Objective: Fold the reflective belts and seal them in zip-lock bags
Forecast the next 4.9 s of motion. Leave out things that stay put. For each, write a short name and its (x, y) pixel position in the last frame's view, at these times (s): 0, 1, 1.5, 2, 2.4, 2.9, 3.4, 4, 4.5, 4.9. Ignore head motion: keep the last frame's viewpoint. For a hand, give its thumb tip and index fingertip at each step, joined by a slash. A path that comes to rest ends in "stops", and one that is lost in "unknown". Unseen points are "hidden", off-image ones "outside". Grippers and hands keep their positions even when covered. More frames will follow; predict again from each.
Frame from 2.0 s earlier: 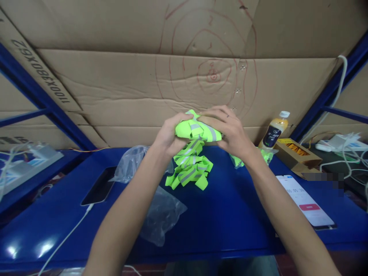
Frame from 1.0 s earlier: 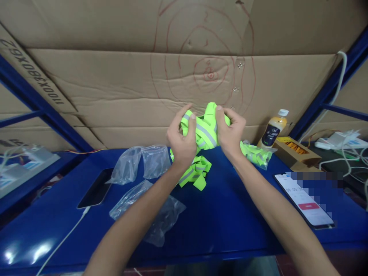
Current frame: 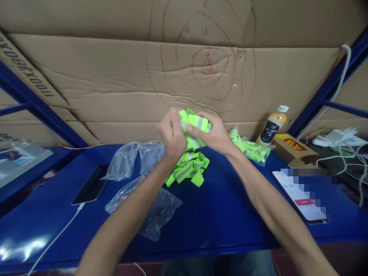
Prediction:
neon green reflective belt: (194, 128) (205, 131) (223, 118) (220, 119) (231, 107) (222, 117) (217, 129) (217, 132) (216, 137) (215, 134)
clear zip-lock bag: (151, 156) (151, 156) (165, 141) (177, 127) (186, 118) (174, 131) (169, 131) (174, 138) (168, 140) (170, 132)
left hand: (175, 109)/(188, 119) (191, 109)/(195, 104) unknown
right hand: (183, 128)/(192, 127) (201, 129)/(203, 119) (222, 114)/(224, 106) (218, 116)/(221, 108) (226, 106)/(229, 97) (216, 114)/(218, 99) (208, 128)/(211, 119) (211, 118)/(212, 119) (204, 131)/(206, 126) (207, 127)/(201, 120)

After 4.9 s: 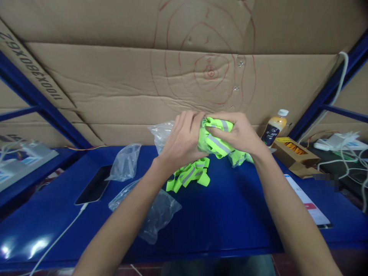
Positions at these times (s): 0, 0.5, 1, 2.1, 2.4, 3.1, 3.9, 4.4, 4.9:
neon green reflective belt: (215, 136) (217, 138) (216, 137) (214, 129) (215, 138) (212, 138) (208, 138) (206, 134) (204, 132)
clear zip-lock bag: (173, 135) (184, 136) (179, 138) (170, 129) (178, 137) (179, 140) (186, 143) (185, 139) (185, 137)
left hand: (213, 147)/(210, 117) (214, 150)/(214, 115) (226, 149)/(211, 116) (218, 153)/(213, 103) (210, 148)/(213, 122) (208, 146)/(209, 123) (208, 150)/(206, 117) (206, 148)/(202, 111) (211, 149)/(199, 105)
right hand: (208, 129)/(202, 123) (212, 124)/(207, 125) (213, 115)/(208, 119) (206, 134)/(202, 113) (207, 138)/(203, 131) (207, 137)/(204, 127) (202, 138)/(203, 135) (199, 147)/(194, 125) (199, 141)/(197, 120)

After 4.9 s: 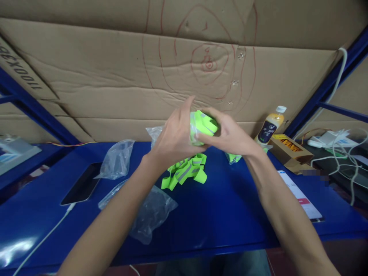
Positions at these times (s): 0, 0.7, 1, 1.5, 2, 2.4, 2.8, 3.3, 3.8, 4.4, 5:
neon green reflective belt: (201, 128) (192, 125) (196, 136) (197, 139) (187, 154) (185, 155) (192, 158) (202, 141) (199, 141) (198, 144) (206, 147)
clear zip-lock bag: (181, 133) (184, 127) (194, 132) (195, 135) (187, 146) (185, 148) (193, 153) (202, 135) (198, 138) (198, 140) (206, 143)
left hand: (209, 146)/(197, 99) (197, 137)/(192, 111) (201, 140)/(200, 122) (207, 148)/(207, 128) (211, 146)/(206, 126) (191, 113)/(198, 120) (193, 106)/(209, 132) (209, 124)/(206, 116) (189, 109)/(194, 122) (194, 114)/(194, 117) (211, 123)/(208, 128)
right hand: (196, 137)/(194, 115) (193, 131)/(191, 114) (197, 137)/(194, 137) (196, 136)/(195, 140) (194, 151)/(220, 156) (193, 147)/(197, 139) (198, 137)/(215, 146) (210, 115)/(220, 110) (211, 115)/(217, 114) (210, 121)/(211, 120) (203, 128)/(210, 131)

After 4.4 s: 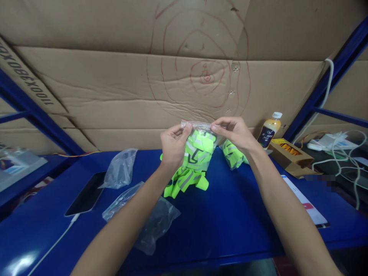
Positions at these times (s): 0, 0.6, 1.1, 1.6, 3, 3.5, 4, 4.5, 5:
neon green reflective belt: (199, 151) (206, 153) (205, 156) (200, 150) (205, 152) (208, 160) (213, 153) (220, 156) (214, 152)
clear zip-lock bag: (199, 147) (206, 150) (205, 151) (200, 146) (205, 149) (208, 156) (212, 149) (219, 154) (214, 149)
left hand: (194, 123)/(194, 126) (210, 131)/(208, 135) (205, 128)/(201, 131) (193, 121)/(190, 127) (203, 127)/(201, 129) (210, 131)/(207, 136) (216, 141)/(212, 130) (222, 160)/(216, 146) (200, 135)/(200, 132)
right hand: (209, 129)/(211, 128) (203, 136)/(209, 138) (207, 136)/(213, 138) (208, 132)/(214, 133) (200, 134)/(209, 135) (204, 139)/(212, 141) (211, 127)/(214, 131) (207, 140)/(215, 140) (218, 150)/(215, 142)

